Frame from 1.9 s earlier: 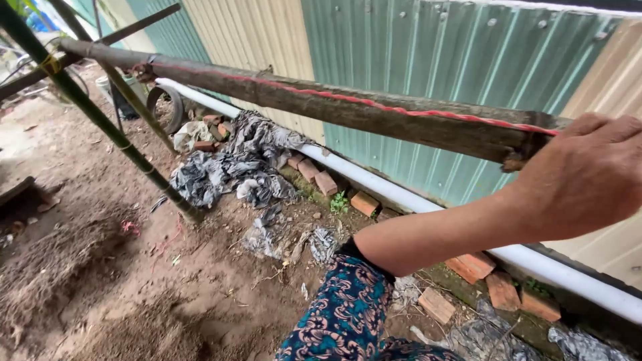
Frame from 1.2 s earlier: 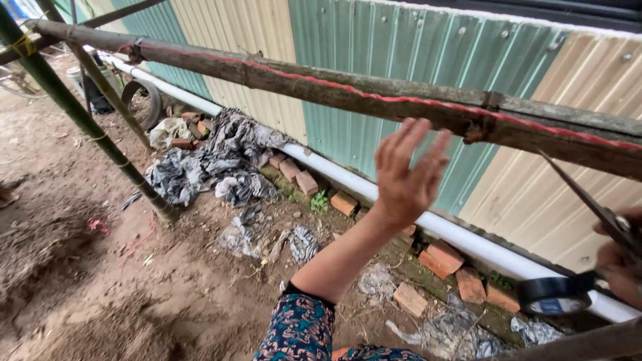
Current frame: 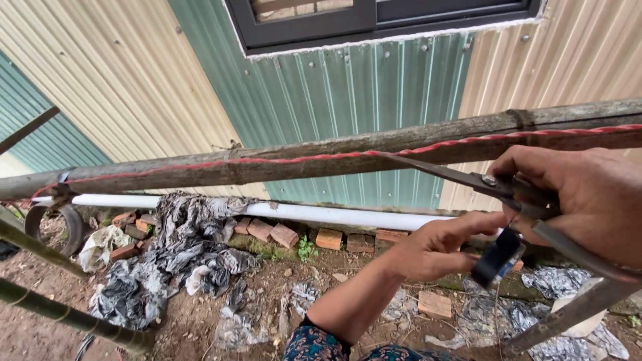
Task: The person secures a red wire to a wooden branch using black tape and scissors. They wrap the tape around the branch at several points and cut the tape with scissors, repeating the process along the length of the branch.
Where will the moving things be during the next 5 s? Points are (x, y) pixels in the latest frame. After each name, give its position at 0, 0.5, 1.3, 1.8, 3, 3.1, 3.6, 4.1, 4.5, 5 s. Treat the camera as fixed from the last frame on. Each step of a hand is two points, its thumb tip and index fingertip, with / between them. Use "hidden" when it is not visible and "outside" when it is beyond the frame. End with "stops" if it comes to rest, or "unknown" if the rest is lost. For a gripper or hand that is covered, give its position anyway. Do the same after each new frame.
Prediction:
metal scissors: (517, 196) (546, 194) (564, 171) (600, 227) outside outside outside outside outside outside
roll of black tape: (497, 258) (513, 273) (527, 283) (543, 300) outside outside outside outside outside outside
left hand: (476, 264)/(505, 217) (497, 259)/(515, 248) (438, 175)/(446, 152) (486, 125)/(488, 107) outside outside outside outside outside outside
right hand: (507, 217)/(496, 190) (536, 221)/(522, 180) (542, 204)/(542, 161) (595, 252)/(580, 226) outside outside outside outside outside outside/(634, 76)

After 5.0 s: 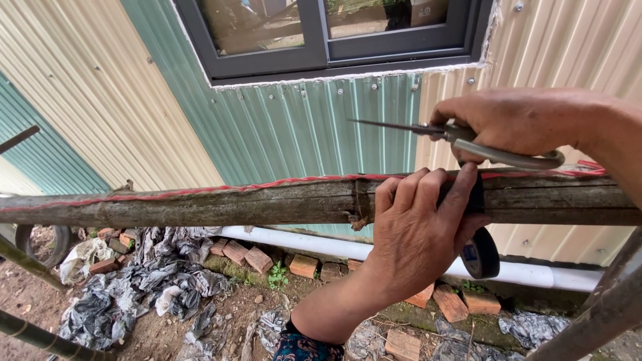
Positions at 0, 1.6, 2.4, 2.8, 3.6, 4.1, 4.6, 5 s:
metal scissors: (456, 135) hidden (462, 302) (470, 253) (481, 113) (495, 109) (526, 147) (539, 115)
roll of black tape: (478, 253) (464, 253) (469, 261) (466, 223) (462, 153) (468, 171) (493, 209) (503, 206)
left hand: (489, 214)/(471, 164) (477, 222)/(459, 169) (486, 238)/(459, 182) (486, 233)/(463, 182) (490, 238)/(486, 168) (493, 262)/(456, 148) (505, 272)/(452, 164) (539, 229)/(450, 148)

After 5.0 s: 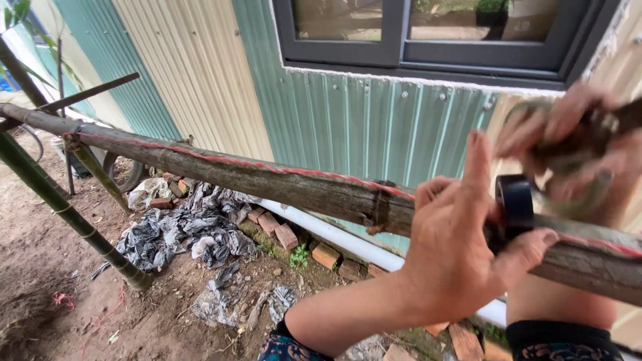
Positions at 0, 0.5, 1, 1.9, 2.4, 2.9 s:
metal scissors: (592, 130) (588, 206) outside outside (585, 346) (543, 223)
roll of black tape: (515, 205) (547, 262) (479, 324) (472, 319) (478, 341) outside
left hand: (549, 238)/(476, 138) (538, 290)/(548, 207) (474, 320)/(481, 280) (477, 300)/(487, 305) (484, 329)/(490, 339) outside
right hand: (567, 185)/(556, 135) (552, 256)/(547, 258) outside outside/(585, 308) outside/(560, 324) (489, 264)/(571, 196)

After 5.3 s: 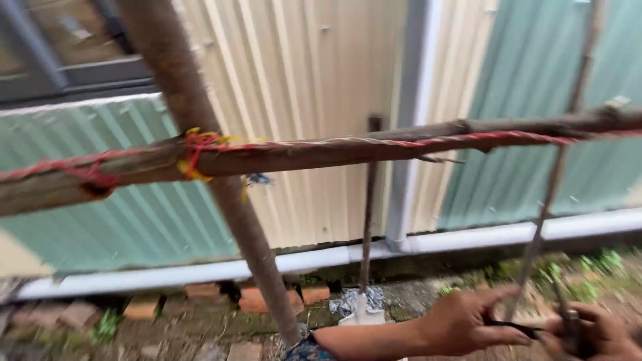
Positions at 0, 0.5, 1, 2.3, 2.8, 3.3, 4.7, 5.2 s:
metal scissors: (570, 326) hidden hidden outside outside outside hidden outside
roll of black tape: (494, 321) (518, 199) (530, 221) (561, 189) outside outside outside outside
twisted red wire: (351, 141) (351, 141) (351, 141) (579, 130) (602, 124) outside hidden outside
left hand: (520, 342)/(523, 291) (538, 196)/(534, 183) (552, 219)/(559, 211) (584, 188)/(589, 182) outside outside outside outside

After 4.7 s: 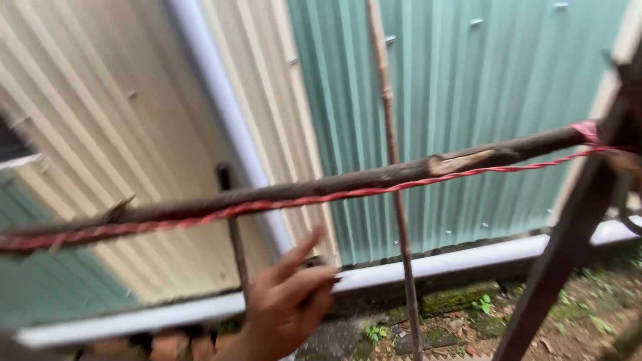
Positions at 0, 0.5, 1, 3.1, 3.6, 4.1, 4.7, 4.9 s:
metal scissors: hidden (597, 165) outside hidden hidden (382, 180) (313, 209) (322, 226)
roll of black tape: (313, 271) (408, 240) (411, 235) (342, 223) (287, 228) (281, 246) (265, 272) (269, 284)
twisted red wire: hidden (312, 181) (335, 180) (222, 181) (245, 186) (244, 183) (243, 205) (241, 209)
left hand: (328, 280)/(334, 274) (416, 230)/(410, 243) (419, 228)/(414, 239) (343, 218)/(343, 213) (293, 223)/(293, 224) (295, 231)/(295, 219) (265, 269)/(263, 240) (282, 301)/(250, 265)

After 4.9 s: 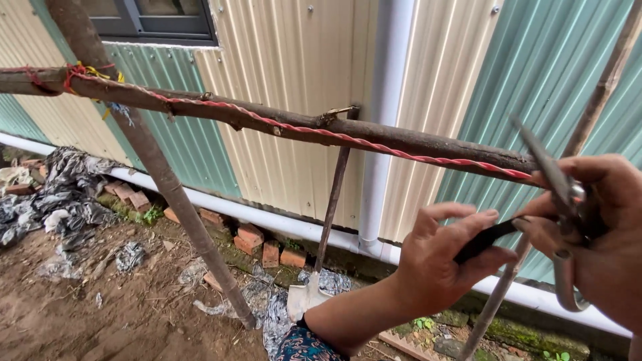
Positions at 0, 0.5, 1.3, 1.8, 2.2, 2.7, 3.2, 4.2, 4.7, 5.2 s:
metal scissors: (567, 211) outside (519, 23) (466, 74) (459, 104) (438, 130) (440, 131) (437, 127) (534, 50) (623, 244)
roll of black tape: (480, 242) (483, 277) (440, 222) (434, 187) (437, 172) (425, 187) (414, 192) (427, 196) (439, 194) (425, 205)
left hand: (506, 265)/(489, 217) (483, 308)/(478, 254) (447, 227)/(437, 179) (441, 198)/(432, 180) (440, 180)/(413, 186) (429, 197)/(418, 186) (424, 202)/(413, 178) (433, 206)/(437, 178) (436, 207)/(453, 177) (436, 215)/(447, 181)
right hand: (526, 221)/(557, 172) (588, 206)/(634, 144) (514, 64)/(516, 8) (459, 106)/(458, 82) (434, 134)/(440, 116) (428, 162)/(416, 154) (434, 147)/(405, 114) (427, 142)/(407, 144) (513, 85)/(496, 28) (562, 229)/(604, 164)

